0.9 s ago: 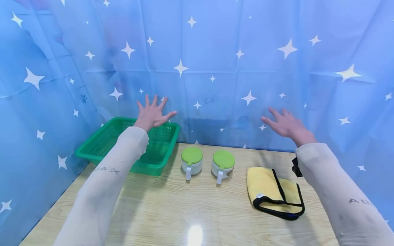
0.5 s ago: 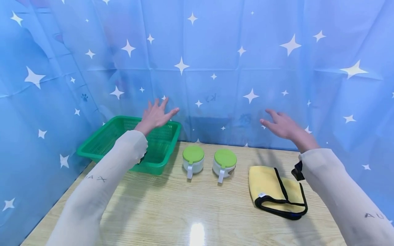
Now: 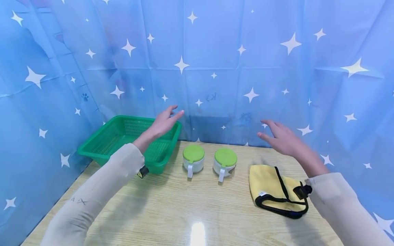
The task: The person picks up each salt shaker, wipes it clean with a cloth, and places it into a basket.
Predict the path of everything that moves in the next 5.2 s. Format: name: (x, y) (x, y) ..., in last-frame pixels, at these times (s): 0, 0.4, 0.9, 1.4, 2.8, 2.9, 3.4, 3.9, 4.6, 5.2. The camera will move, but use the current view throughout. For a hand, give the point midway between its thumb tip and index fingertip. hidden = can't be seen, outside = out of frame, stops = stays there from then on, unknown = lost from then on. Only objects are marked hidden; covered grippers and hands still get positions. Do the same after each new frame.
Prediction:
salt shaker with green lid: (225, 163) (225, 163) (225, 163) (225, 163) (225, 163) (225, 163) (225, 163) (226, 162) (225, 158) (227, 148)
yellow cloth with black trim: (276, 191) (276, 191) (272, 191) (273, 192) (270, 187) (269, 185) (266, 182) (264, 181) (262, 176) (257, 173)
left hand: (185, 108) (189, 116) (198, 131) (205, 144) (225, 171) (226, 172) (229, 173) (234, 172) (229, 166) (229, 156)
right hand: (263, 126) (265, 145) (260, 170) (264, 173) (265, 165) (266, 163) (270, 160) (271, 159) (273, 154) (265, 153)

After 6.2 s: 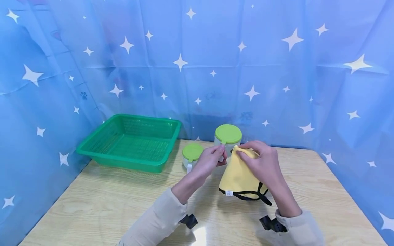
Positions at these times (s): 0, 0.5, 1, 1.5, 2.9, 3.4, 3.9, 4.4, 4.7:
yellow cloth with black trim: (243, 175) (235, 181) (236, 178) (238, 183) (240, 181) stops
right hand: (243, 150) (236, 154) (240, 152) (238, 156) (242, 153) stops

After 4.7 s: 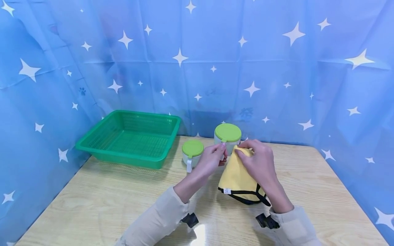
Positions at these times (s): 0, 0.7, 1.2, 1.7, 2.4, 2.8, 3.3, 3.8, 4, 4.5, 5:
yellow cloth with black trim: (240, 176) (239, 173) (242, 176) (242, 172) (244, 173) (245, 174) (247, 172) (248, 174) (248, 173) (247, 172) (249, 169)
right hand: (243, 149) (243, 147) (246, 148) (246, 146) (250, 145) (250, 146) (253, 145) (252, 146) (254, 145) (251, 147) (256, 143)

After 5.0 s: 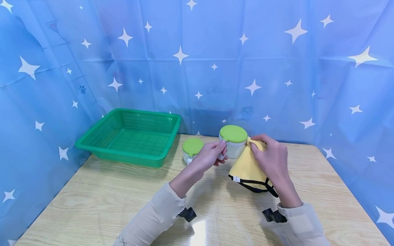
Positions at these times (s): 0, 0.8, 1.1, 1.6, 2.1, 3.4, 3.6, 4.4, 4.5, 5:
salt shaker with green lid: (233, 141) (233, 141) (233, 141) (233, 141) (233, 143) (236, 145) (236, 146) (237, 148) (239, 150) (240, 150)

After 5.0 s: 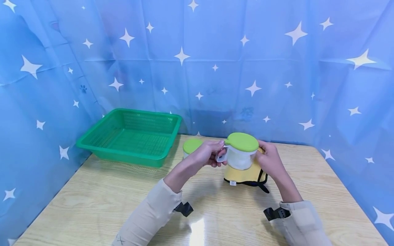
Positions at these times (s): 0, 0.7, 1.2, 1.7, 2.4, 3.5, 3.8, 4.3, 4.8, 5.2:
salt shaker with green lid: (241, 150) (244, 152) (237, 144) (232, 140) (230, 138) (207, 126) (193, 122) (163, 118) (145, 120) (135, 123)
yellow cloth with black trim: (247, 172) (246, 175) (249, 169) (253, 167) (255, 164) (256, 166) stops
left hand: (227, 149) (228, 150) (222, 144) (220, 141) (218, 139) (200, 132) (185, 128) (157, 124) (138, 122) (129, 121)

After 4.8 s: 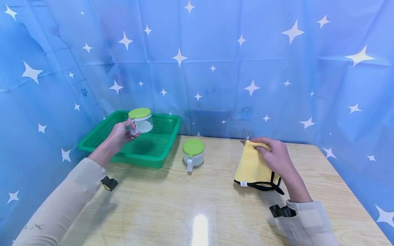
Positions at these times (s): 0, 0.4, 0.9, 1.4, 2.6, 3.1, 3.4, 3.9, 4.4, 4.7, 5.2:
salt shaker with green lid: (141, 121) (132, 124) (128, 130) stops
left hand: (137, 123) (129, 123) (125, 127) (128, 131) (116, 132) (124, 125) (143, 120) (174, 128) (194, 146) (197, 152) (196, 161)

